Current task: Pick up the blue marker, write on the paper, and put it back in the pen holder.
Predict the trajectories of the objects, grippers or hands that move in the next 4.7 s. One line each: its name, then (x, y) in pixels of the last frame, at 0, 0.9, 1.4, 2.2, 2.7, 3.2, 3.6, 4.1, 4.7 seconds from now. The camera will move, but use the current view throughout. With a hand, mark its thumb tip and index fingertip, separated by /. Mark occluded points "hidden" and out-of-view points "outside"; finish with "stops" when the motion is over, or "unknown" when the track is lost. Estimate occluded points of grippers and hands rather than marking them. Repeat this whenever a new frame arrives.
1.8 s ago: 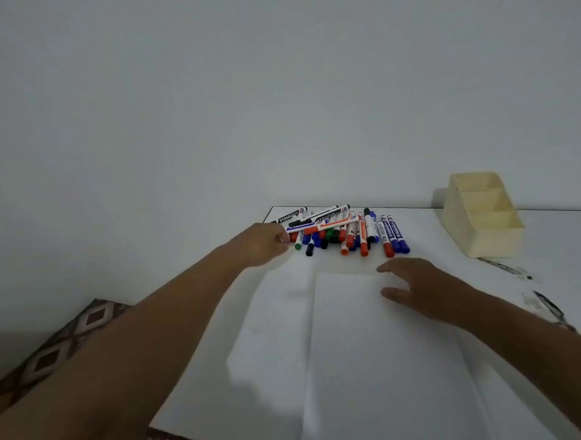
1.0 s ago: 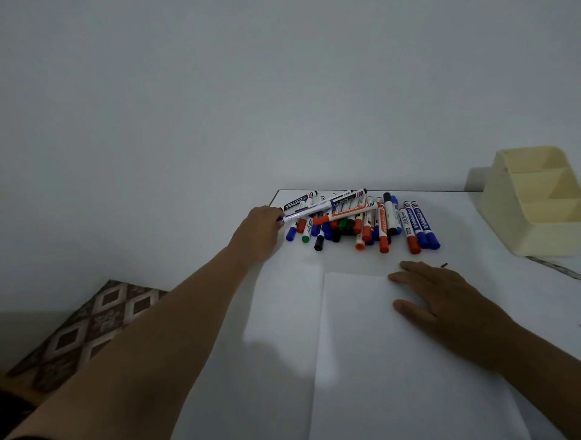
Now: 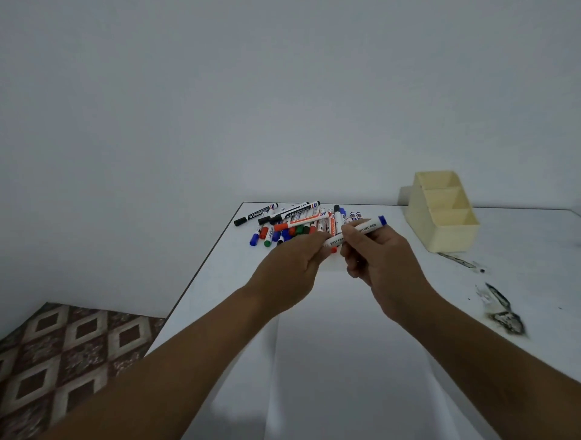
blue marker: (355, 232) (373, 262) (370, 264) (320, 248) (319, 252) (317, 252) (322, 251) stops
blue marker cap: (275, 242) (258, 260) (257, 264) (257, 271) stops
left hand: (326, 245)/(330, 237) (257, 266)/(265, 253) (280, 272)/(281, 254) (292, 309)/(295, 286) (291, 310)/(288, 284) stops
right hand: (347, 227)/(340, 233) (375, 256)/(368, 258) (374, 252)/(367, 255) (302, 257)/(307, 250) (300, 261)/(306, 255) (298, 262)/(304, 256) (303, 261)/(310, 255) stops

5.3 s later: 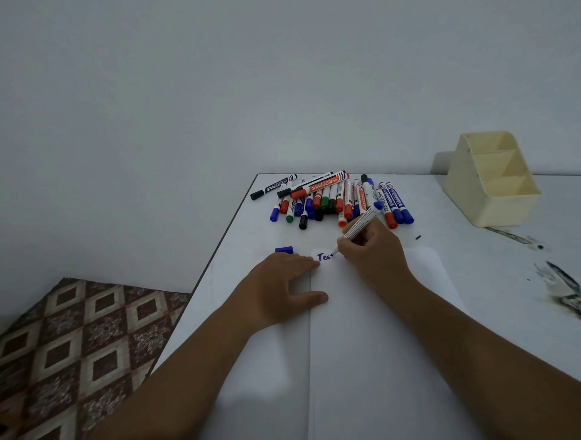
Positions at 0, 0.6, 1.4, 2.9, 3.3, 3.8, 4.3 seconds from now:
blue marker: (360, 226) (363, 224) (370, 219) (335, 243) (340, 235) (358, 220) (502, 99)
blue marker cap: (284, 249) (284, 249) (285, 251) (298, 263) (305, 255) (329, 239) (470, 130)
left hand: (323, 294)/(318, 259) (323, 291)/(321, 266) (286, 252)/(280, 232) (293, 261)/(299, 262) (309, 256)/(305, 248) (325, 285)/(307, 242) (325, 284)/(309, 239)
right hand: (340, 237)/(347, 230) (344, 233)/(351, 228) (348, 227)/(356, 218) (324, 248)/(320, 243) (335, 232)/(331, 232) (356, 217)/(354, 212) (506, 88)/(507, 82)

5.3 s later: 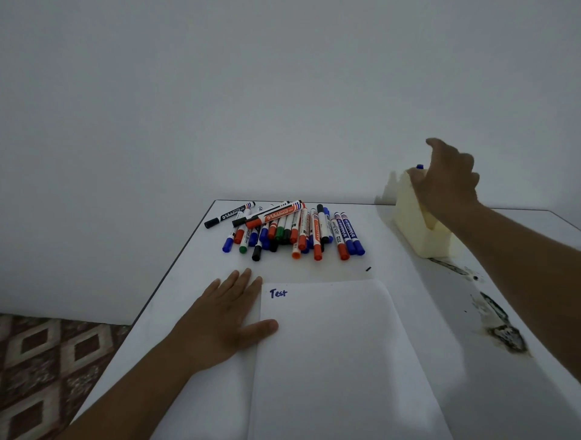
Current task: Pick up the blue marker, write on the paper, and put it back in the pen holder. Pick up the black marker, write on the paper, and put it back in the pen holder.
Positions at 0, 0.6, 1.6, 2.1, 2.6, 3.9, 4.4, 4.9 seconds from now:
blue marker: (420, 169) (434, 179) stops
black whiteboard marker: (230, 215) (230, 215) (225, 212) (260, 239) (314, 255) (336, 273) (336, 273) (326, 258)
black marker cap: (212, 222) (212, 222) (206, 223) (230, 255) (272, 270) (224, 272) (220, 273) (216, 274)
left hand: (273, 323)/(261, 273) (271, 296)/(261, 273) (198, 226)/(196, 236) (230, 262)/(235, 252) (284, 274)/(288, 254) (218, 272)/(228, 264) (244, 285)/(243, 255) (266, 350)/(264, 290)
right hand: (416, 171)/(429, 146) (300, 295)/(307, 266) (301, 292)/(308, 268) (312, 280)/(326, 254) (326, 245)/(312, 246) (345, 258)/(335, 270) (344, 258)/(334, 269) (312, 252)/(318, 252)

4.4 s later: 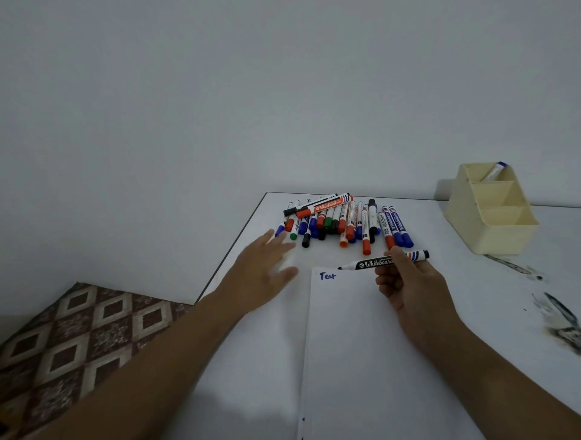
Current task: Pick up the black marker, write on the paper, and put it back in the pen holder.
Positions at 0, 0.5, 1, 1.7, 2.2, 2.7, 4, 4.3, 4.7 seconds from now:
black whiteboard marker: (384, 260) (373, 245) (350, 250) (347, 254) (346, 256) (348, 256) (356, 256) (355, 255) (362, 253)
left hand: (296, 266)/(295, 240) (315, 324)/(313, 272) (315, 323)/(311, 270) (317, 325)/(312, 271) (317, 324)/(312, 271) (317, 326)/(311, 271) (317, 326)/(312, 271) (317, 326)/(312, 272) (316, 315)/(312, 270)
right hand: (392, 246)/(382, 257) (362, 238)/(366, 240) (333, 253)/(348, 247) (330, 260)/(346, 252) (326, 262)/(343, 257) (329, 262)/(345, 257) (339, 263)/(354, 259) (337, 262)/(353, 257) (346, 256)/(360, 248)

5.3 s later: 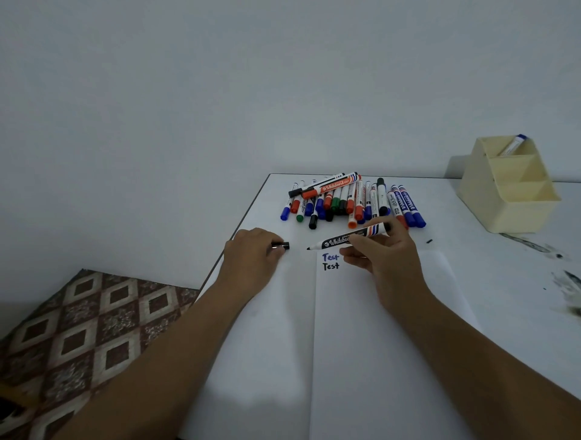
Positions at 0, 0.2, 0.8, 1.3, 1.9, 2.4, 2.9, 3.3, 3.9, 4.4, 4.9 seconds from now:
black whiteboard marker: (350, 238) (345, 237) (338, 240) (330, 243) (330, 246) (342, 243) (409, 189) (545, 110) (502, 137) (492, 141) (492, 141)
black marker cap: (281, 245) (286, 244) (290, 247) (291, 249) (293, 253) (308, 254) (376, 206) (513, 142) hidden hidden hidden
left hand: (281, 245)/(283, 241) (282, 245)/(288, 240) (285, 249)/(293, 243) (287, 249)/(296, 247) (286, 250)/(295, 253) (327, 282)/(307, 231) (325, 285)/(311, 236) (327, 285)/(312, 236) (325, 283)/(312, 234) (325, 284)/(311, 235) (323, 259)/(310, 236)
right hand: (352, 238)/(362, 225) (347, 239)/(357, 228) (342, 238)/(352, 229) (335, 242)/(342, 235) (335, 243)/(338, 240) (350, 234)/(354, 235) (416, 182)/(433, 167) (558, 103)/(577, 64) (510, 127)/(510, 125) (412, 194)/(420, 161) (367, 280)/(376, 239)

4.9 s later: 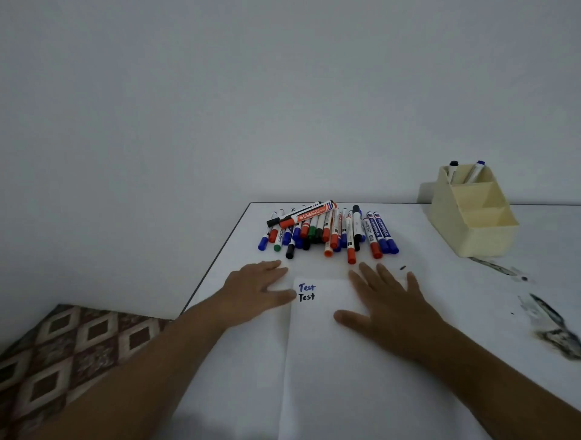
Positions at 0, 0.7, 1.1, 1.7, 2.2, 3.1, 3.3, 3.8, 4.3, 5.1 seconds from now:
black marker with white barrel: (294, 213) (296, 212) (290, 207) (275, 198) (259, 209) (334, 228) (364, 267) (383, 274) (377, 270) (383, 269)
black marker cap: (273, 221) (275, 220) (269, 214) (258, 202) (271, 212) (302, 234) (327, 267) (312, 266) (299, 265) (277, 272)
left hand: (297, 291)/(286, 266) (271, 220)/(270, 219) (261, 213)/(260, 212) (250, 203)/(252, 205) (254, 211)/(258, 213) (294, 240)/(298, 232) (318, 271)/(322, 261) (357, 280)/(351, 281) (300, 270)/(305, 254) (295, 289)/(286, 261)
right hand: (339, 312)/(350, 267) (340, 310)/(349, 266) (340, 311)/(350, 267) (338, 311)/(350, 267) (341, 310)/(348, 265) (361, 267)/(390, 233) (383, 256)/(388, 248) (393, 256)/(391, 269) (401, 251)/(397, 263) (405, 248)/(400, 262)

